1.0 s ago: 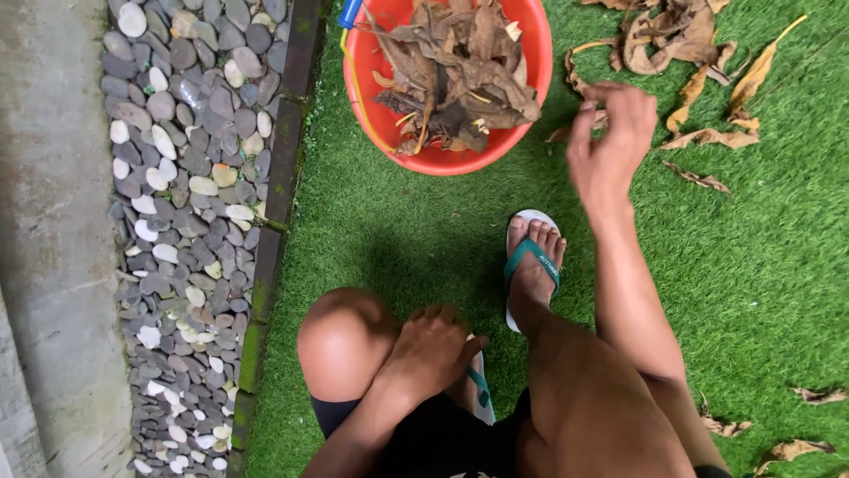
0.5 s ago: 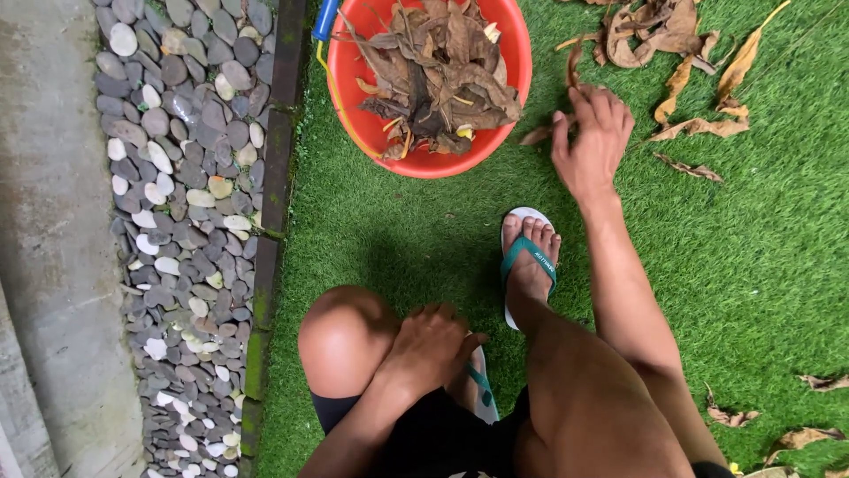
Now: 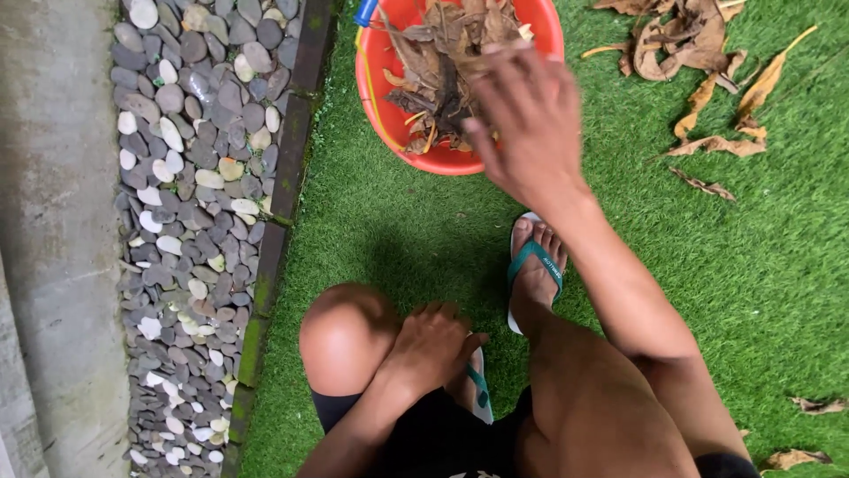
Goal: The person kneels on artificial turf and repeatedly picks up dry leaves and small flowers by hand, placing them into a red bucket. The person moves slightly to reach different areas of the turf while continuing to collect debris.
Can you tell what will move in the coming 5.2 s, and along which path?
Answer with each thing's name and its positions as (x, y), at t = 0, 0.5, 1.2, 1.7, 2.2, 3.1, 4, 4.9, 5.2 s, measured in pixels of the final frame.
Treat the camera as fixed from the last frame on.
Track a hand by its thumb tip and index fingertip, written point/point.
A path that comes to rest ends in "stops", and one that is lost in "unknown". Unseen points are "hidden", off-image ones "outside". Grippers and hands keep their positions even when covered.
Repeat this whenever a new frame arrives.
red plastic bucket: (454, 73) (454, 73) (454, 73) (454, 73) (489, 86) (570, 79) stops
curved brown dry leaf: (539, 69) (500, 56) (500, 56) (500, 56) (500, 56) (500, 56) (500, 56) hidden hidden
small pinkish-brown leaf: (564, 140) (564, 140) (588, 111) (472, 114) hidden hidden hidden hidden hidden
long twisted tan leaf: (716, 145) (716, 145) (716, 145) (716, 145) (716, 145) (716, 145) (734, 148) (597, 48) (570, 105)
left hand: (487, 336)/(463, 331) (490, 344)/(466, 333) (488, 348)/(466, 341) (482, 345)/(460, 339) (491, 337)/(467, 334) (520, 343)/(492, 333) (517, 339)/(488, 334) (532, 364)/(511, 355) (546, 372)/(529, 360)
right hand: (480, 115)/(476, 81) (606, 134)/(597, 117) (615, 140)/(605, 134) (511, 127)/(508, 97) (559, 140)/(566, 140) (684, 208)/(704, 184) (718, 184)/(717, 162) (586, 144)/(590, 110) (693, 169)/(693, 151)

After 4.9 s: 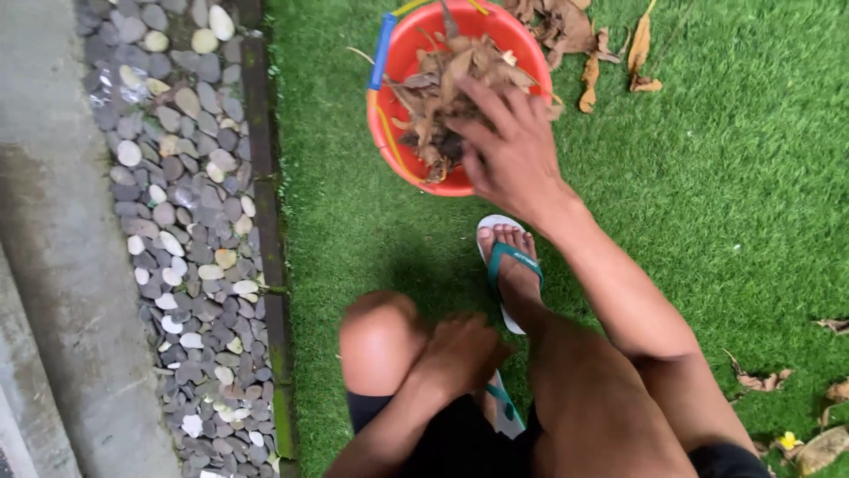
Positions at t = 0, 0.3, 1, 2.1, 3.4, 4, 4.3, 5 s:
red plastic bucket: (459, 98) (459, 98) (459, 98) (459, 98) (431, 107) (402, 119) stops
long twisted tan leaf: (458, 69) (374, 126) stops
long yellow leaf with stem: (639, 44) (639, 44) (672, 33) (403, 108) stops
crinkled orange-brown leaf: (589, 82) (589, 82) (589, 82) (599, 74) (462, 68) stops
curled ring-shaped brown leaf: (542, 55) (542, 55) (542, 55) (542, 55) (542, 55) (542, 55) (533, 66) (446, 81)
left hand: (513, 350)/(495, 349) (527, 354)/(513, 348) (532, 281)/(515, 294) (531, 317)/(510, 321) (528, 340)/(505, 338) (526, 331)/(503, 335) (529, 326)/(505, 326) (522, 334)/(499, 332)
right hand: (471, 143)/(459, 117) (591, 135)/(582, 121) (629, 92)/(644, 67) (575, 111)/(589, 89) (513, 105)/(511, 101) (565, 96)/(564, 86) (566, 117)/(565, 102) (463, 111)/(460, 94)

